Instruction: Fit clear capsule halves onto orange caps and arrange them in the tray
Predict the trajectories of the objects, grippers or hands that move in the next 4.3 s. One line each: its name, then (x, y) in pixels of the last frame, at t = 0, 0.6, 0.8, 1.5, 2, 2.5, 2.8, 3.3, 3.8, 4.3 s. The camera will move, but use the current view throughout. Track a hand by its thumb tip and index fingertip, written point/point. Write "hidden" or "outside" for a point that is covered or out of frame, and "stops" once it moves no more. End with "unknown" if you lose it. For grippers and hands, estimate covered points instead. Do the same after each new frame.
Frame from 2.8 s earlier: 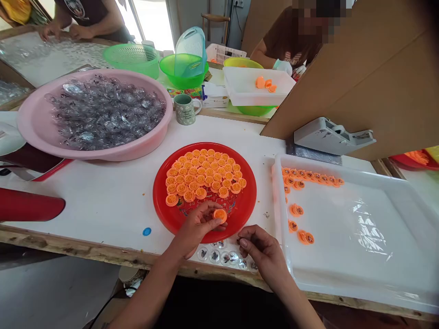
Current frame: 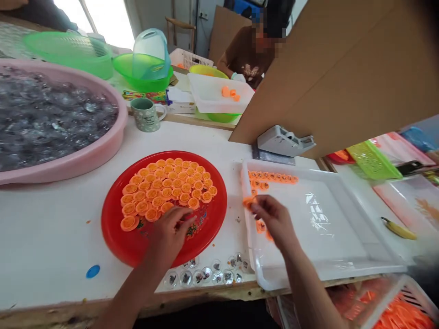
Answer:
orange cap: (250, 202) (272, 185) stops
clear capsule half: (250, 200) (272, 184) stops
orange cap: (194, 203) (195, 204) (196, 203) (196, 220) (191, 226) (195, 239) (198, 242) (201, 239) (199, 235) (198, 233)
clear capsule half: hidden hidden hidden hidden hidden (215, 244) (210, 239) (212, 233) (213, 232) (213, 236)
left hand: (192, 219)/(195, 214) (194, 207)/(194, 205) (195, 206)/(195, 206) (195, 223)/(200, 214) (193, 229)/(195, 219) (198, 245)/(201, 232) (201, 251)/(204, 232) (204, 245)/(201, 234) (203, 237)/(205, 225) (199, 232)/(201, 226)
right hand: (250, 206)/(251, 206) (273, 182)/(275, 185) (249, 225)/(245, 226) (219, 262)/(213, 268) (219, 255)/(219, 260) (215, 250)/(216, 240) (213, 242)/(211, 231) (214, 233)/(213, 224) stops

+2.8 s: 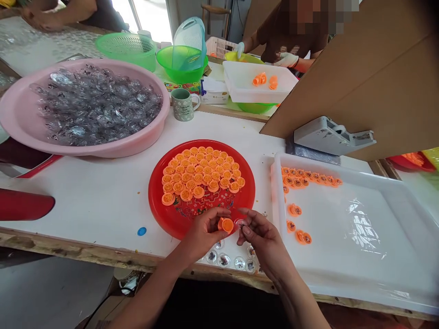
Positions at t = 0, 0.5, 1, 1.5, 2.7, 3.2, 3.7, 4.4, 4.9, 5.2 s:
orange cap: (227, 225) (231, 223) (228, 219) (227, 217) (229, 220) (230, 221) (229, 221) (230, 221) (230, 216) (265, 204)
clear capsule half: (239, 224) (242, 219) (242, 218) (241, 222) (231, 222) (231, 221) (230, 221) (231, 222) (230, 216) (266, 205)
left hand: (230, 233)/(233, 217) (233, 228)/(230, 219) (232, 221)/(233, 211) (229, 216)/(230, 211) (232, 226)/(234, 215) (234, 226)/(235, 214) (231, 226)/(232, 215) (231, 226)/(234, 212) (232, 221)/(230, 212) (239, 215)/(234, 200)
right hand: (243, 227)/(241, 217) (245, 219)/(242, 211) (245, 218)/(243, 212) (242, 221)/(242, 214) (232, 224)/(237, 225) (233, 225)/(237, 226) (231, 227)/(236, 225) (238, 229)/(240, 225) (237, 223)/(235, 220) (275, 203)/(273, 204)

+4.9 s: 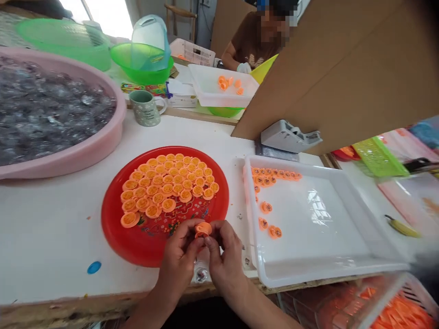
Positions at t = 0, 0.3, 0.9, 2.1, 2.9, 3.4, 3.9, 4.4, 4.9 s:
orange cap: (203, 229) (238, 209) (279, 183) stops
clear capsule half: (203, 229) (239, 210) (279, 182) stops
orange cap: (169, 205) (169, 205) (169, 205) (179, 218) (181, 224) (183, 224) (175, 225) (189, 230) (193, 235)
clear capsule half: hidden hidden hidden hidden hidden (216, 250) (201, 217) (200, 223) (202, 238)
left hand: (203, 235)/(202, 225) (211, 227)/(207, 210) (166, 213)/(164, 207) (176, 222)/(181, 215) (179, 226)/(184, 218) (181, 227)/(184, 219) (174, 228)/(176, 217) (189, 235)/(192, 226) (196, 239)/(200, 229)
right hand: (209, 236)/(207, 234) (246, 208)/(245, 209) (287, 179)/(287, 185) (203, 264)/(196, 260) (215, 262)/(208, 256) (218, 255)/(215, 246) (205, 220)/(200, 214) (202, 223)/(205, 225) (200, 237)/(202, 231)

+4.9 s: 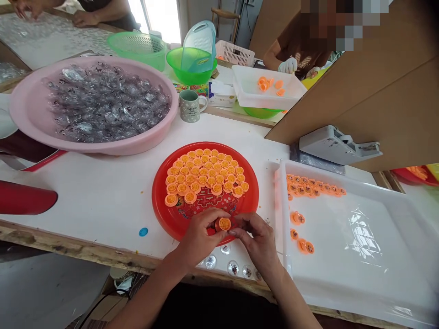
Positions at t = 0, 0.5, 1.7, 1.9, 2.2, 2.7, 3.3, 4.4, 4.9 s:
orange cap: (224, 224) (217, 216) (225, 223) (227, 219) (230, 220) (231, 223) (231, 225) (296, 203) (324, 194)
clear capsule half: (233, 228) (236, 221) (227, 222) (228, 219) (230, 220) (232, 224) (231, 225) (295, 203) (324, 193)
left hand: (229, 228)/(233, 219) (222, 222)/(222, 209) (229, 227)/(230, 220) (228, 224)/(229, 213) (230, 226)/(233, 217) (232, 230)/(235, 217) (227, 228)/(236, 215) (197, 198)/(196, 197) (193, 198)/(191, 192)
right hand: (232, 227)/(234, 222) (238, 225)/(237, 215) (236, 224)/(227, 217) (232, 227)/(234, 224) (237, 228)/(236, 228) (246, 234)/(238, 233) (241, 232)/(236, 221) unknown

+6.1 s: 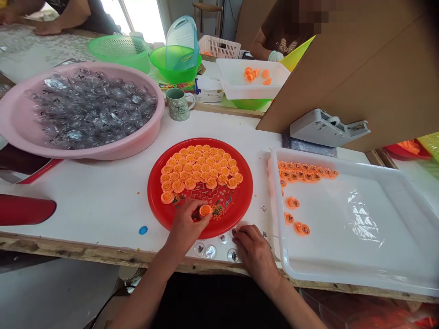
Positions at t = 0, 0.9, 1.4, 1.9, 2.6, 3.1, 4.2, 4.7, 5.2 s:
orange cap: (206, 211) (217, 217) (219, 217) (218, 223) (222, 212) (224, 218) hidden (299, 181) (292, 184)
clear capsule half: (235, 232) (234, 223) (229, 224) (219, 222) (222, 212) (223, 218) hidden (300, 180) (292, 183)
orange cap: (167, 197) (167, 197) (167, 197) (167, 197) (167, 197) (167, 197) hidden hidden (194, 207)
left hand: (209, 213)/(208, 205) (222, 225)/(223, 212) (224, 225)/(225, 210) (225, 231)/(230, 218) (224, 218)/(228, 205) (228, 223)/(229, 214) unknown
right hand: (239, 238)/(231, 238) (240, 224)/(242, 220) (234, 219)/(236, 219) (228, 224)/(222, 227) (228, 218)/(231, 219) (231, 223)/(233, 223) unknown

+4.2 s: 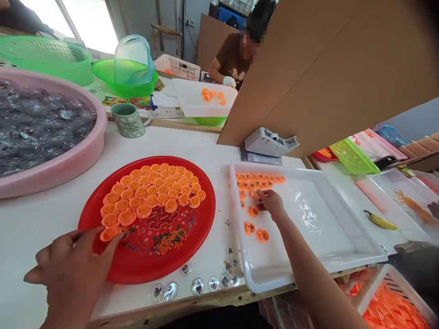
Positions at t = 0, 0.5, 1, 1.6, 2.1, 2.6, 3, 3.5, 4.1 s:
orange cap: hidden (256, 192) (250, 196) (241, 200) stops
clear capsule half: hidden (256, 191) (250, 195) (241, 199) stops
orange cap: hidden hidden (150, 240) (161, 242) (171, 246) (181, 257) (184, 250) (185, 251) (183, 256)
clear capsule half: hidden hidden hidden (184, 274) (192, 272) (181, 256) (182, 252) (183, 254) (180, 257)

